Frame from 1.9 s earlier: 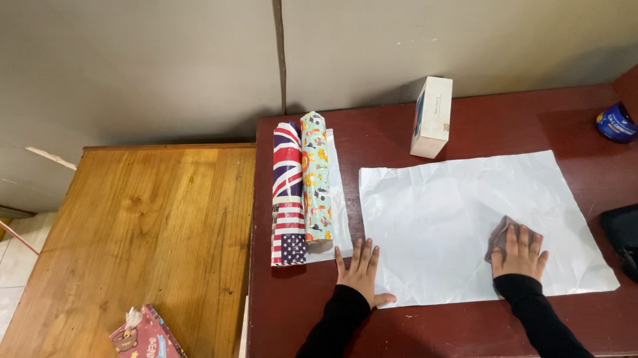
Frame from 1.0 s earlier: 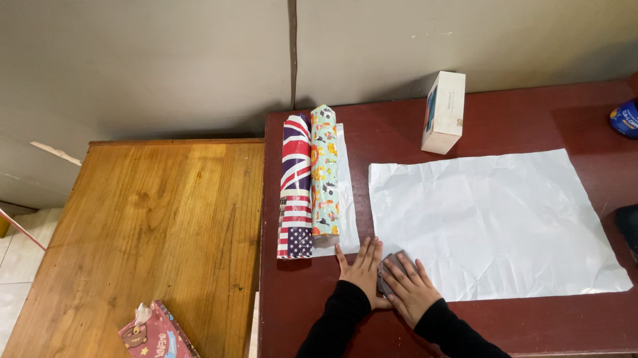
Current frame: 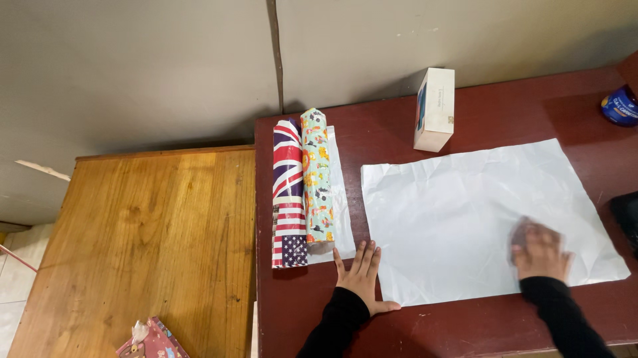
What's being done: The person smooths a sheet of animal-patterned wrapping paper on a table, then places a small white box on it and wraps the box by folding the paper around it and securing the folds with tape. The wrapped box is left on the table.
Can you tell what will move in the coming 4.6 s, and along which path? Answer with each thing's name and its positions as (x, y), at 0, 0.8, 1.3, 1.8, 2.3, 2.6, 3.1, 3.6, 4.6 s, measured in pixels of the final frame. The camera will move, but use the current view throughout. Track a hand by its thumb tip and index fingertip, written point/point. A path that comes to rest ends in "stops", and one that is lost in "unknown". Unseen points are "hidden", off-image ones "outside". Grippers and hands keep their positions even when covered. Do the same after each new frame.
grey-brown folded cloth: (531, 239) (499, 230) (421, 244) (571, 194) (390, 223) (514, 168) (389, 191) (564, 158) (576, 209)
left hand: (399, 310)/(374, 248) (390, 289)/(372, 251) (394, 277)/(380, 250) (391, 280)/(381, 246) (395, 276)/(383, 244) (392, 277)/(380, 245) (396, 276)/(385, 243) (393, 277)/(381, 245) (389, 278)/(376, 246)
right hand: (514, 241)/(530, 224) (491, 238)/(496, 214) (416, 263)/(411, 237) (559, 199)/(577, 184) (398, 246)/(380, 223) (508, 186)/(506, 163) (400, 213)/(386, 193) (547, 172)/(556, 148) (550, 218)/(565, 196)

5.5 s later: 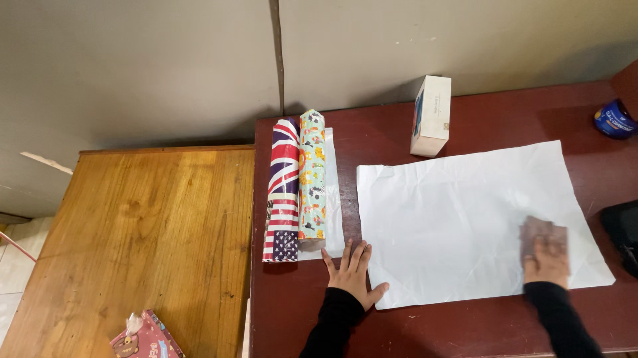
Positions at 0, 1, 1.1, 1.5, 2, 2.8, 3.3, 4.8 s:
grey-brown folded cloth: (543, 242) (593, 233) (593, 233) (609, 249) stops
small white phone box: (431, 115) (431, 115) (431, 115) (431, 115) (431, 115) (431, 115) (436, 107) (468, 224)
left hand: (383, 285)/(364, 246) (390, 289)/(367, 247) (387, 288)/(368, 247) (433, 276)/(419, 245) (425, 273)/(414, 242) (467, 155)/(445, 122) (452, 141)/(435, 129) (430, 263)/(426, 239)
right hand: (526, 250)/(538, 230) (573, 247)/(587, 226) (574, 252)/(588, 229) (562, 247)/(551, 222) (554, 243)/(547, 226) (489, 237)/(490, 210) (489, 235)/(489, 208) (525, 240)/(515, 210)

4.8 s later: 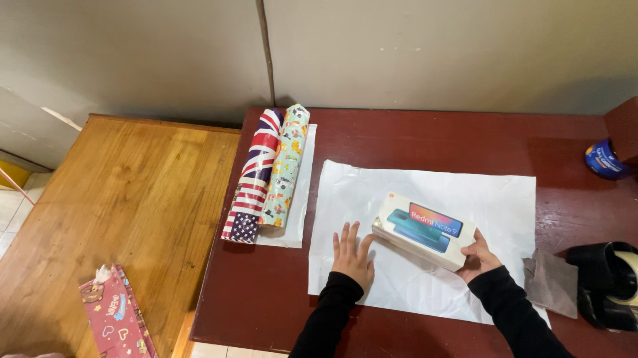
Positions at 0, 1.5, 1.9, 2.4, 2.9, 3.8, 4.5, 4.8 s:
animal-patterned wrapping paper sheet with white back: (426, 242) (426, 242) (430, 244) (435, 249) (436, 252) (441, 252) stops
small white phone box: (424, 231) (409, 232) (406, 231) (394, 234) (405, 230) hidden hidden hidden
left hand: (373, 260)/(372, 236) (343, 272)/(335, 240) (331, 249)/(313, 225) (350, 247)/(344, 218) (388, 257)/(373, 224) (402, 275)/(366, 228) (406, 298)/(364, 244) (398, 301)/(355, 256)
right hand: (465, 251)/(468, 224) (398, 277)/(388, 258) (381, 264)/(403, 233) (372, 265)/(398, 234) (398, 252)/(409, 241) (416, 235)/(413, 243) (406, 246)/(412, 246) (408, 244)/(412, 245)

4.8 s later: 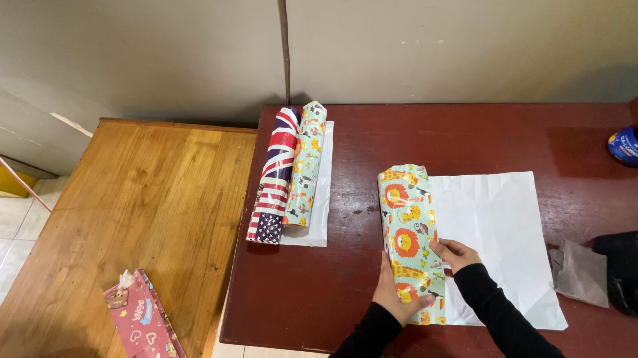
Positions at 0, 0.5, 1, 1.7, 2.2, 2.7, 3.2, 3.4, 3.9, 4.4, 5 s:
animal-patterned wrapping paper sheet with white back: (465, 249) (461, 248) (462, 249) (462, 250) (448, 243) (446, 243) (446, 243) (445, 243) (444, 240) (445, 242) (437, 243)
left hand: (429, 301)/(380, 257) (420, 291)/(380, 252) (404, 257)/(380, 232) (399, 249)/(380, 228) (411, 238)/(414, 207) (414, 221)/(409, 191) (425, 235)/(419, 203) (425, 235)/(418, 202) (427, 241)/(418, 202) (415, 246)/(413, 218) (408, 244)/(408, 211)
right hand: (433, 243)/(435, 244) (430, 244)/(433, 244) (430, 244)/(433, 245) (435, 242)/(434, 246) (415, 243)/(418, 239) (411, 245)/(414, 243) (411, 255)/(415, 243) (414, 288)/(418, 242) (413, 285)/(417, 248) (423, 256)/(428, 229) (414, 254)/(421, 227)

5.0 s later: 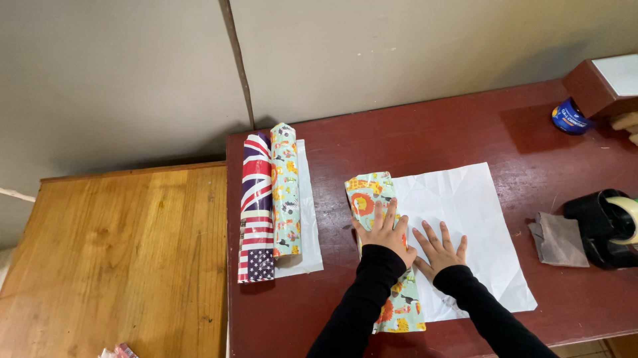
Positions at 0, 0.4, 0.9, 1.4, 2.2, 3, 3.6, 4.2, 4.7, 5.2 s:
animal-patterned wrapping paper sheet with white back: (436, 245) (435, 249) (439, 249) (444, 252) (419, 251) stops
black tape dispenser: (606, 229) (606, 229) (614, 232) (571, 222) (566, 214) stops
left hand: (409, 252)/(403, 218) (408, 250)/(404, 211) (419, 241)/(408, 203) (487, 242)/(469, 200) (569, 256)/(580, 195) (573, 253)/(591, 213) (557, 236)/(591, 214) (557, 235)/(590, 216) stops
right hand: (414, 259)/(415, 231) (417, 253)/(424, 231) (594, 228)/(617, 195) (554, 224)/(566, 188) (554, 239)/(547, 241) (574, 251)/(564, 252) (565, 254)/(561, 257) (561, 251)/(554, 258) (558, 252)/(555, 261) (553, 252)/(550, 261)

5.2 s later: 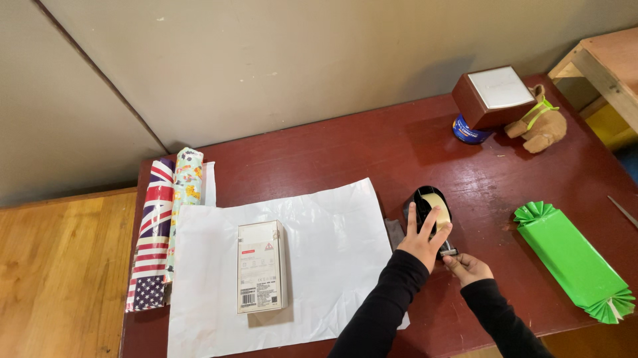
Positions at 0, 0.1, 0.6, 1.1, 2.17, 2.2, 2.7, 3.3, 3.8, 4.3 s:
small piece of clear tape: hidden hidden hidden hidden (450, 260) (450, 260) (434, 265) (379, 275) (327, 280) hidden
left hand: (427, 245)/(449, 225) (428, 245)/(450, 225) (429, 245)/(451, 227) (427, 245)/(450, 227) (439, 261)/(452, 226) (440, 260)/(453, 225) (424, 262)/(417, 253) (370, 282)/(366, 283) (305, 290)/(301, 289) (209, 286)/(179, 277)
right hand: (445, 258)/(446, 267) (447, 258)/(447, 266) (451, 255)/(448, 263) (450, 256)/(448, 262) (447, 260)/(444, 264) (449, 260)/(444, 263) (446, 272)/(438, 268) (390, 272)/(389, 271) (333, 278)/(332, 279) (288, 283)/(310, 238)

